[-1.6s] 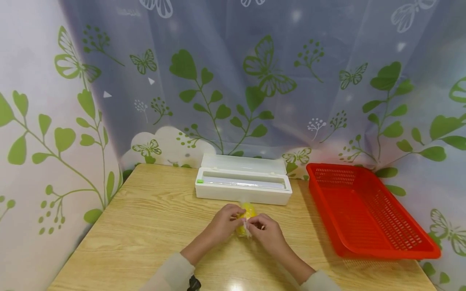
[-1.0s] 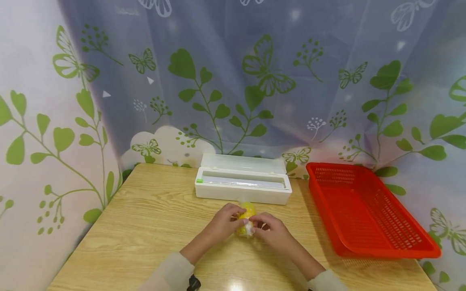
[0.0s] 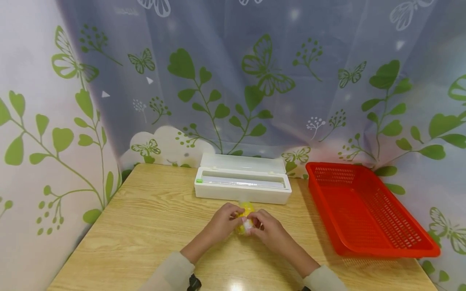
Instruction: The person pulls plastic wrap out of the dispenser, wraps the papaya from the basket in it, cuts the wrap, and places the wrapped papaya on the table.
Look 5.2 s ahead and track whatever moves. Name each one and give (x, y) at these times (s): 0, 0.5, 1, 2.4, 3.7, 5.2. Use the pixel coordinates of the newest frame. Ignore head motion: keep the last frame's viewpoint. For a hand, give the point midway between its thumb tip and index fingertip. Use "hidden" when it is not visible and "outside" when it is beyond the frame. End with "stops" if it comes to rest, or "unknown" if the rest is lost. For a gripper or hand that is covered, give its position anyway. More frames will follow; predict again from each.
right hand: (246, 221) (248, 219) (248, 219) (246, 213) (248, 213) (249, 210)

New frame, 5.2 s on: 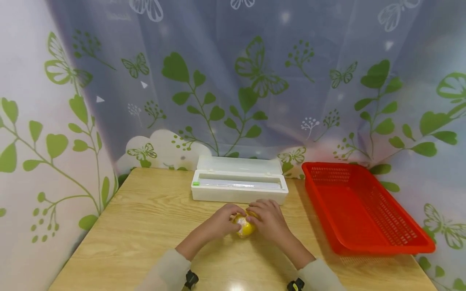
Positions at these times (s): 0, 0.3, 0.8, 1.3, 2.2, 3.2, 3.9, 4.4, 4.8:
right hand: (246, 211) (248, 213) (253, 215) (253, 221) (248, 247) (248, 223) (247, 217) stops

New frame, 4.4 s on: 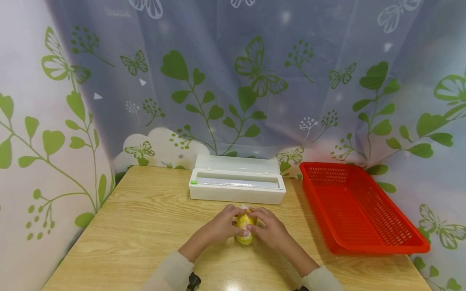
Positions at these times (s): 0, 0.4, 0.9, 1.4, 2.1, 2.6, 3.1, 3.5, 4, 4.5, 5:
yellow papaya in plastic wrap: (245, 226) (245, 226) (245, 227) (247, 226) (245, 226) (246, 226) (246, 226) (246, 226) (243, 225) (237, 225) (236, 224)
left hand: (247, 216) (248, 215) (247, 215) (247, 215) (247, 214) (247, 213) (246, 214) (247, 211) (240, 212) (231, 213) (230, 213)

